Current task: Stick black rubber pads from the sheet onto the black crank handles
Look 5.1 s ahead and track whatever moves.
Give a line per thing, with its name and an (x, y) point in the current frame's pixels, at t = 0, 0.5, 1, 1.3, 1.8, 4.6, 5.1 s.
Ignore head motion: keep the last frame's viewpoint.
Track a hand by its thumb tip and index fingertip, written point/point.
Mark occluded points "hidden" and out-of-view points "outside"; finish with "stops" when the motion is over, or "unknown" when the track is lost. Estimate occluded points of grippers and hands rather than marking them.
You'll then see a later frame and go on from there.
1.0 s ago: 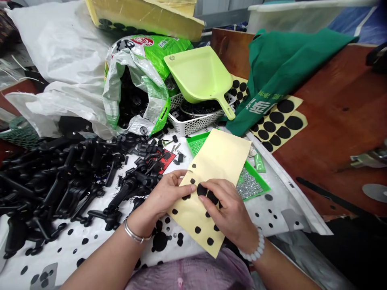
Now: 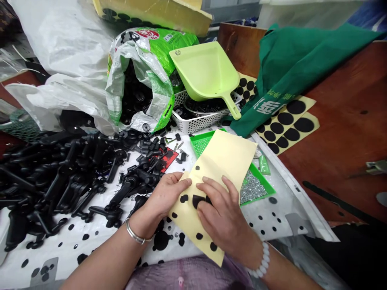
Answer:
yellow backing sheet: (213, 189) (214, 188) (211, 190) (213, 187) (218, 182) (208, 187) (208, 187)
black round rubber pad: (200, 201) (203, 198) (197, 209) (194, 210) (191, 205) hidden (165, 207)
black crank handle: hidden hidden hidden hidden hidden (50, 188) (144, 203)
left hand: (197, 179)/(197, 185) (195, 182)/(193, 182) (185, 180)/(184, 187) (198, 201)/(193, 180) (193, 203)/(184, 173) (63, 186)/(48, 177) (146, 201)/(153, 184)
right hand: (207, 205)/(202, 211) (213, 202)/(214, 207) (208, 207)/(210, 213) (203, 201)/(202, 207) (201, 203)/(198, 209) unknown

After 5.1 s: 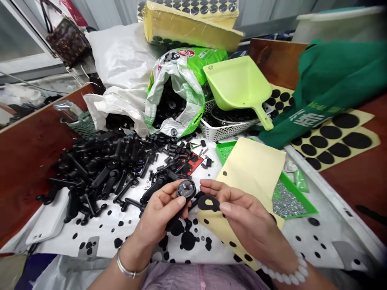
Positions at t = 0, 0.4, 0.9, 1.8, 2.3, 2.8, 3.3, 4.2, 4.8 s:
black round rubber pad: (209, 203) (208, 201) (205, 199) (204, 197) (205, 198) (206, 194) (208, 191) (207, 208) (206, 198)
black crank handle: (182, 199) (191, 203) (192, 204) (192, 203) (192, 203) (195, 200) (194, 193) (188, 189) (187, 197)
left hand: (187, 197)/(188, 183) (201, 208)/(200, 185) (201, 211)/(202, 184) (200, 204)/(200, 185) (201, 206)/(201, 185) (196, 204)/(195, 181) (195, 199)/(191, 176) (191, 195)/(184, 174) (201, 197)/(189, 177)
right hand: (219, 202)/(222, 211) (217, 198)/(219, 206) (214, 197)/(217, 206) (212, 196)/(215, 203) (213, 196)/(216, 203) (213, 201)/(214, 207) (218, 195)/(217, 199) (216, 212)/(214, 217) (212, 200)/(211, 203)

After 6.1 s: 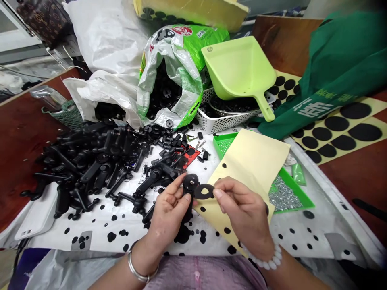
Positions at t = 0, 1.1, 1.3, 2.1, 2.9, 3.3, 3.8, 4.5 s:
black round rubber pad: (204, 192) (199, 193) (199, 192) (198, 191) (181, 189) (157, 192) (162, 190) (169, 189)
black crank handle: (189, 194) (191, 200) (191, 200) (192, 199) (176, 206) (151, 195) (155, 192) (160, 189)
left hand: (194, 192)/(187, 173) (200, 202)/(197, 179) (198, 197)/(197, 179) (199, 197)/(198, 182) (175, 189)/(180, 181) (164, 189)/(158, 181) (192, 199)/(193, 186) (243, 209)/(241, 186)
right hand: (215, 190)/(215, 196) (209, 188)/(211, 195) (208, 188)/(211, 195) (208, 190)/(209, 196) (217, 189)/(211, 186) (262, 196)/(254, 190) (273, 210)/(272, 199) (252, 197)/(249, 192)

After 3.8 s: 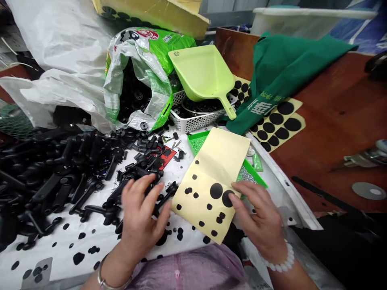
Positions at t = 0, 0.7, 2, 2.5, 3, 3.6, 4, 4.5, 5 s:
yellow backing sheet: (213, 180) (217, 177) hidden hidden (202, 198) stops
black round rubber pad: (136, 195) (143, 192) stops
black round rubber pad: (216, 191) (215, 190) hidden hidden (205, 165) (189, 169) (188, 204) (179, 210) (178, 208)
black crank handle: hidden hidden hidden (83, 189) (123, 218) (173, 219) (170, 218) (168, 214) (167, 214)
left hand: (166, 199)/(164, 186) (213, 200)/(212, 180) (124, 191)/(124, 174) (91, 191)/(92, 180) (118, 211)/(132, 194) (176, 217)/(177, 189) (178, 212)/(181, 190) (175, 221)/(178, 189) (175, 220)/(177, 190)
right hand: (234, 196)/(233, 186) (219, 188)/(217, 184) unknown

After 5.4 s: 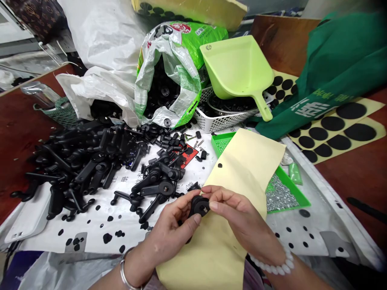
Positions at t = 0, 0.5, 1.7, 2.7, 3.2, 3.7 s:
yellow backing sheet: (227, 205) (227, 205) (227, 205) (247, 184) (245, 183) (240, 183)
black round rubber pad: (202, 207) (199, 206) hidden (167, 161) stops
black round rubber pad: hidden hidden hidden (262, 194) (262, 200) (257, 202)
black crank handle: (193, 214) (193, 216) (164, 176) (159, 164) stops
left hand: (200, 215)/(202, 191) (200, 212)/(201, 192) (173, 178)/(168, 157) (236, 226)/(246, 197) (248, 226)/(252, 205) (239, 224)/(250, 200)
right hand: (210, 202)/(212, 209) (208, 201)/(209, 207) (247, 262)/(225, 250) (269, 217)/(268, 210) (268, 201)/(263, 193) (264, 202)/(256, 197)

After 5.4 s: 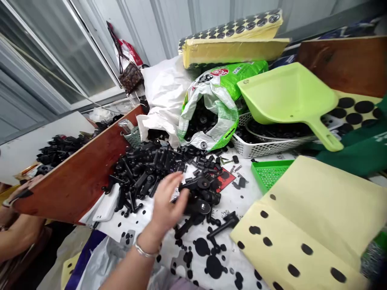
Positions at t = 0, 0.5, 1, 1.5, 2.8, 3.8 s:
black round rubber pad: hidden hidden hidden (274, 247) (259, 239) (253, 234)
black crank handle: hidden (148, 176) (205, 217) (244, 249) (247, 248) (243, 242)
left hand: (184, 191)/(183, 177) (153, 182)/(150, 175) (201, 198)/(201, 183) (247, 233)/(251, 216) (257, 240)/(259, 221) (255, 238)/(250, 220)

